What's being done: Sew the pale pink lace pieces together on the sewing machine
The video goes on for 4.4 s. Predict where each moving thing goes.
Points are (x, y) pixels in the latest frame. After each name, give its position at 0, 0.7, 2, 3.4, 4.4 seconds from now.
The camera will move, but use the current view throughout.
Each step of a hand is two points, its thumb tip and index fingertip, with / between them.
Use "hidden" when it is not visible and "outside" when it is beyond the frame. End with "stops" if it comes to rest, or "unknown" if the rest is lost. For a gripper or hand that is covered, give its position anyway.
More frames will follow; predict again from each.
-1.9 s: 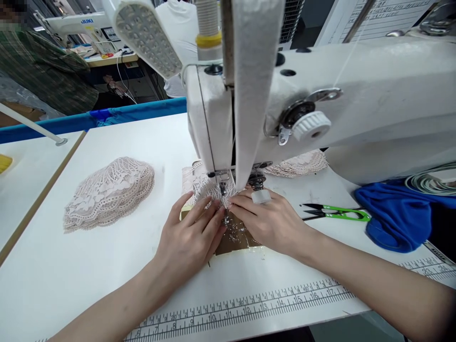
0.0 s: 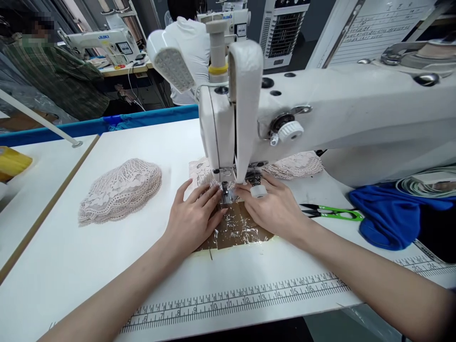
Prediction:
pale pink lace piece: (205, 175) (204, 205) (226, 257) (224, 256) (226, 264)
left hand: (224, 207)/(225, 191) (239, 246)/(240, 235) (227, 220)/(223, 221) (212, 220)/(214, 224) (215, 222)/(227, 213)
right hand: (251, 194)/(241, 198) (247, 200)/(231, 197) (225, 216)/(229, 223) (236, 222)/(231, 216) (241, 226)/(231, 230)

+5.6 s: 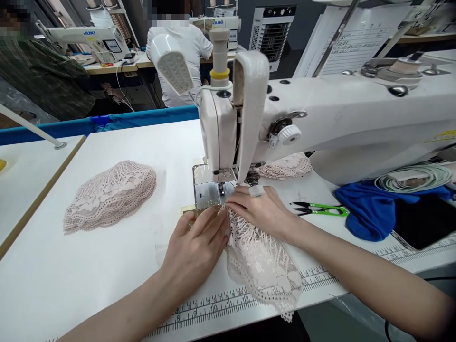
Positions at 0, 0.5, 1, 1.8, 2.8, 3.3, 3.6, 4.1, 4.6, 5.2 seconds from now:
pale pink lace piece: (262, 261) (254, 249) (254, 242) (251, 235) (247, 217) (244, 222) (244, 217) (232, 197) (231, 198) (231, 192)
left hand: (223, 229)/(232, 219) (224, 219)/(233, 206) (226, 218)/(232, 205) (225, 216)/(230, 206) (220, 198)/(225, 210) (228, 205)/(226, 211) (225, 215)/(229, 216) (224, 228)/(231, 214) (229, 224)/(229, 211) (226, 214)/(227, 201)
right hand: (234, 200)/(230, 204) (233, 209)/(231, 201) (233, 206)/(231, 201) (235, 202)/(232, 196) (242, 197)/(237, 199) (235, 199)/(233, 202) (239, 210)/(232, 211) (243, 213)/(235, 215) (241, 211)/(238, 216) (238, 202)/(234, 205)

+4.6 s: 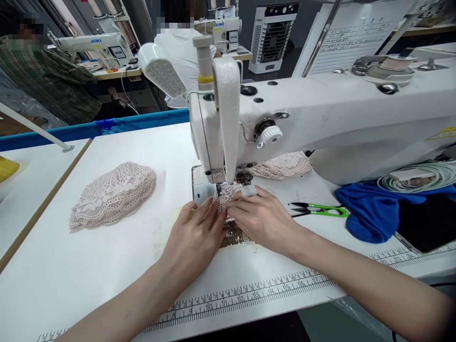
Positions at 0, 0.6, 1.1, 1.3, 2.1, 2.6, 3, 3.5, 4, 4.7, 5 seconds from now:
pale pink lace piece: (227, 198) (228, 192) (227, 193) (228, 194) (227, 192) (226, 187) (228, 188) (243, 217) (235, 226) (227, 223) (213, 206)
left hand: (225, 223)/(225, 211) (222, 214)/(224, 201) (226, 221)/(225, 208) (224, 220)/(226, 208) (221, 214)/(224, 205) (221, 212)/(224, 200) (221, 211)/(225, 200) (230, 221)/(233, 204) (229, 228)/(230, 213) (220, 216)/(216, 205) (205, 206)/(217, 194)
right hand: (237, 211)/(234, 216) (234, 202)/(231, 205) (231, 207)/(228, 209) (230, 207)/(227, 206) (229, 209)/(225, 204) (230, 206)/(226, 200) (230, 206)/(225, 200) (240, 194)/(230, 192) (238, 194)/(234, 194) (248, 196)/(236, 200) (241, 206)/(224, 202)

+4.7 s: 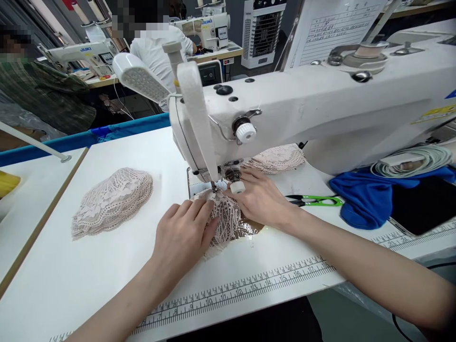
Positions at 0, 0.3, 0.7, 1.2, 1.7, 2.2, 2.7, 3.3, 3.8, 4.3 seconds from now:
pale pink lace piece: (222, 220) (208, 205) (188, 192) (186, 192) (188, 191) (186, 193) (184, 189) (204, 199) (206, 199) (190, 188)
left hand: (214, 214)/(211, 203) (200, 205)/(211, 193) (216, 214)/(218, 202) (216, 214)/(219, 199) (221, 225)/(220, 207) (211, 217)/(213, 219) (216, 204)/(216, 195) (214, 194)/(214, 195) (216, 196)/(214, 194) (213, 206)/(219, 203)
right hand: (242, 193)/(231, 197) (235, 202)/(219, 200) (234, 200)/(221, 195) (233, 201)/(222, 195) (236, 199)/(222, 196) (228, 204)/(220, 207) (221, 192)/(218, 191) (220, 191)/(220, 190) (220, 191)/(219, 191) (226, 208)/(226, 213)

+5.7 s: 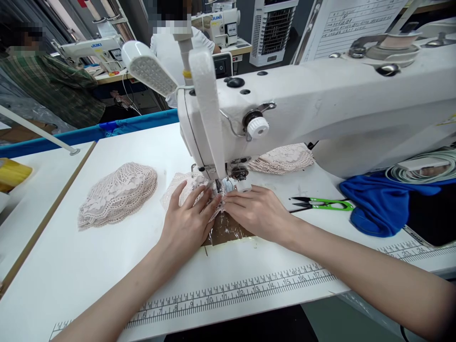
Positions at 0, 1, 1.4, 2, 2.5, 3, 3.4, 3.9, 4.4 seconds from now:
pale pink lace piece: (192, 187) (188, 190) (190, 190) (188, 186) (185, 183) (182, 180) (186, 189) (129, 263) (118, 188)
left hand: (213, 210)/(225, 196) (212, 215)/(225, 207) (214, 217)/(225, 209) (213, 210)/(221, 202) (213, 204)/(220, 193) (208, 202)/(213, 187) (182, 200)/(190, 201) (109, 242)/(117, 247) (109, 166)/(111, 168)
right hand: (233, 202)/(228, 208) (231, 201)/(224, 203) (239, 201)/(225, 206) (236, 198)/(224, 200) (236, 195)/(223, 195) (239, 194)/(225, 196) (226, 210)/(211, 193) (145, 234)/(156, 238) (135, 163)/(139, 167)

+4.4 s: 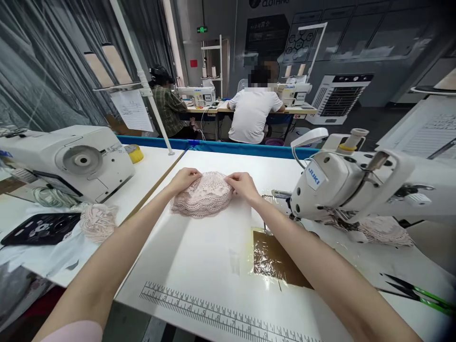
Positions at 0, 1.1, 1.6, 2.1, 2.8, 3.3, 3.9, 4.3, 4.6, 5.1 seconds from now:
pale pink lace piece: hidden (353, 218) (357, 218) (369, 222) (326, 330) (299, 293) (300, 287) stops
left hand: (204, 172)/(201, 173) (321, 266)/(310, 270) (312, 261)/(302, 263) (312, 263)/(303, 264) (329, 287)/(319, 282) (311, 264)/(300, 250) (293, 250)/(296, 249) (298, 252)/(304, 253) (300, 253)/(305, 254) (300, 255)/(307, 255)
right hand: (226, 177)/(224, 181) (378, 228)/(370, 215) (372, 230)/(356, 225) (384, 212)/(371, 211) outside (314, 270)/(310, 265) (319, 256)/(309, 246) (322, 262)/(313, 254) (321, 261)/(317, 257) (324, 263)/(313, 256)

